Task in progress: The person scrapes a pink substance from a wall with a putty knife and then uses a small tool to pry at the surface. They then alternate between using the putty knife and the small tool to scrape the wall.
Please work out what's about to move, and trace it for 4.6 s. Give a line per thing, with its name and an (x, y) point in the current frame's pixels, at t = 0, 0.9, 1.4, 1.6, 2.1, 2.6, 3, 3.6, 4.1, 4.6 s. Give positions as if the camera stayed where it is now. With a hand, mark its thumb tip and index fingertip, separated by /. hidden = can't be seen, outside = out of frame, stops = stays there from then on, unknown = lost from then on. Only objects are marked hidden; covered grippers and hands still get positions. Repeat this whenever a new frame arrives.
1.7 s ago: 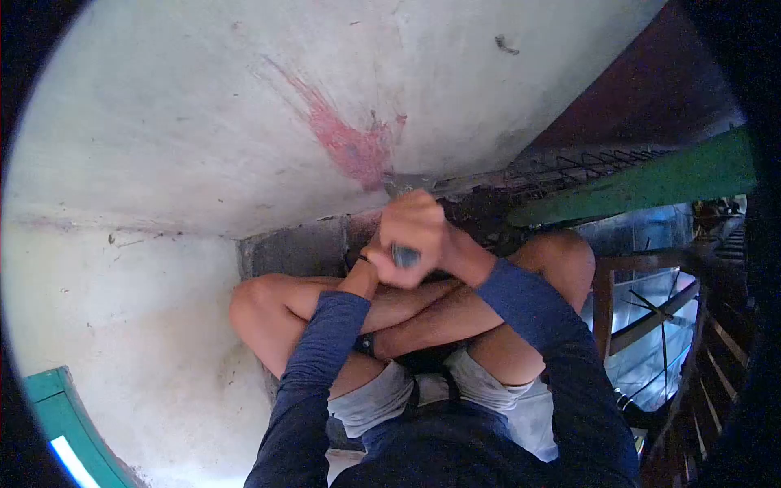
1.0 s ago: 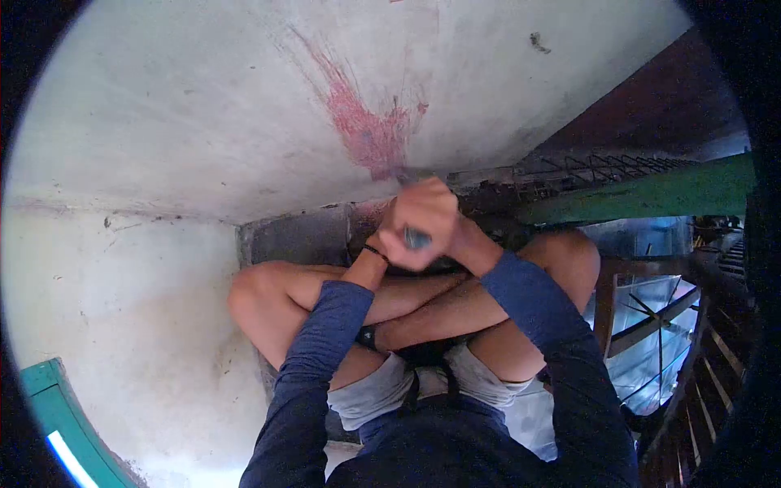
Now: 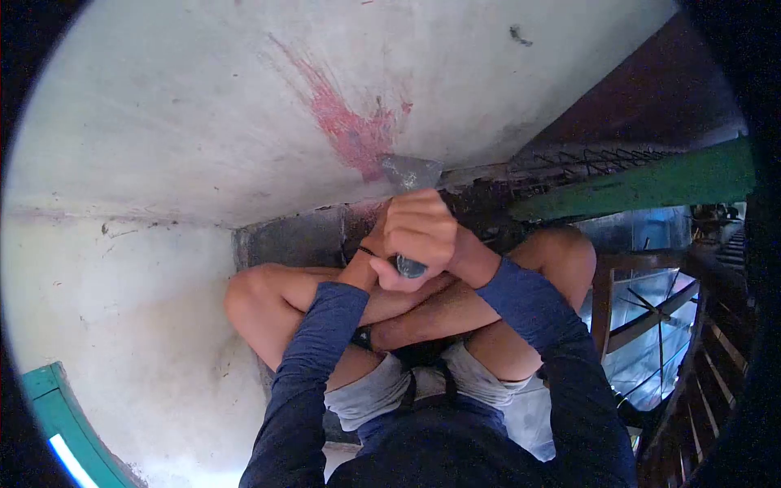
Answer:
metal putty knife with dark handle: (412, 198) (419, 193) (421, 189) (428, 186) (425, 194) (425, 189) (422, 190) (449, 200) (400, 183) (402, 172)
left hand: (422, 234)/(414, 233) (438, 216)/(442, 201) (437, 223)/(440, 205) (441, 225)/(443, 203) (440, 229)/(440, 203) (434, 214)/(433, 202) (422, 218)/(421, 205) (413, 206)/(429, 196) (362, 182)/(371, 176) (367, 170)/(388, 171)
right hand: (385, 243)/(408, 241) (389, 234)/(412, 228) (399, 235)/(420, 231) (403, 197)/(423, 198) (400, 211)/(422, 212) (400, 194)/(418, 199) (403, 185)/(422, 194) (536, 183)/(507, 189) (444, 206)/(444, 196) (429, 199)/(420, 173)

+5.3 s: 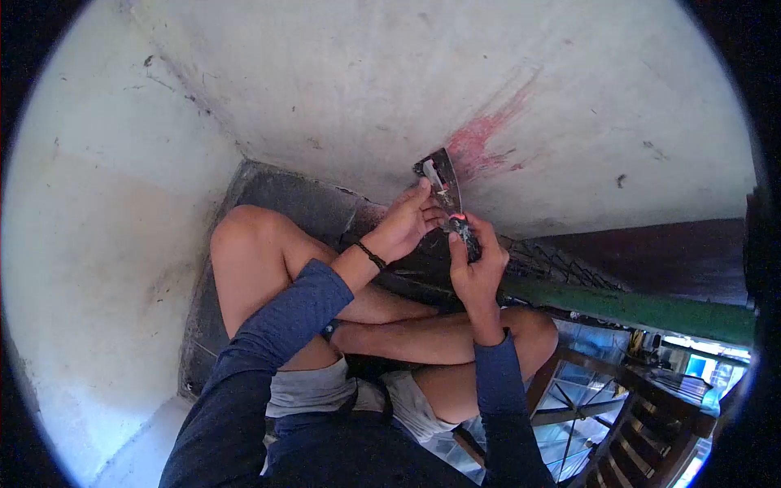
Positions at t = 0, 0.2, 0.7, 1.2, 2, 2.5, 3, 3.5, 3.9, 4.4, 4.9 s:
metal putty knife with dark handle: (450, 201) (442, 205) (432, 214) (431, 214) (435, 210) (438, 206) (428, 214) (433, 207) (429, 215) (424, 217) (434, 213)
left hand: (424, 180)/(443, 191) (422, 180)/(442, 193) (427, 188)/(439, 209) (428, 189)/(441, 205) (430, 186)/(440, 203) (431, 184)/(441, 205) (422, 188)/(431, 207) (424, 190)/(430, 210) (418, 193)/(423, 212) stops
right hand: (460, 233)/(468, 217) (439, 235)/(439, 233) (426, 209)/(413, 219) (421, 214)/(415, 215) (424, 209)/(417, 210) (428, 208)/(421, 212) (423, 209)/(413, 214) (423, 208)/(408, 218) (421, 213)/(405, 227) stops

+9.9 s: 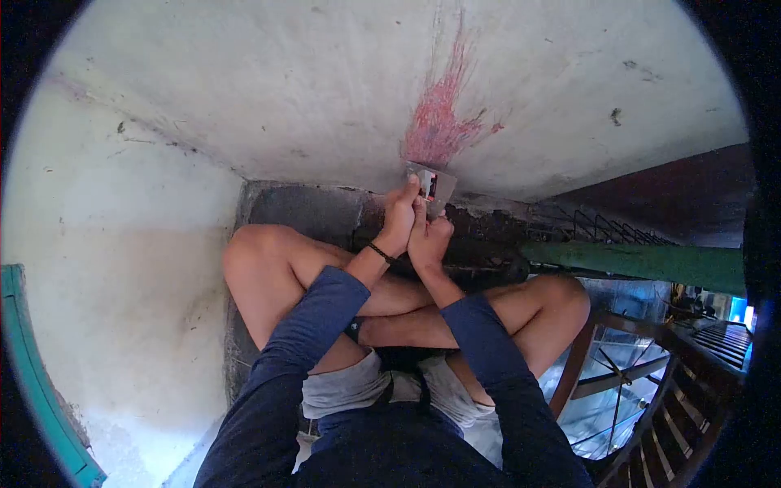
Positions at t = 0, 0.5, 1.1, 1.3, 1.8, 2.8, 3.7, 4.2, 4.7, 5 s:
left hand: (412, 175)/(423, 198) (407, 178)/(422, 196) (406, 171)/(435, 184) (408, 174)/(437, 189) (407, 181)/(430, 201) (411, 182)/(428, 204) (408, 183)/(423, 208) (408, 180)/(426, 206) stops
right hand: (417, 200)/(417, 214) (415, 202)/(419, 215) (421, 193)/(429, 188) (420, 194)/(427, 191) (421, 199)/(428, 200) (420, 202)/(425, 201) (422, 206)/(428, 209) stops

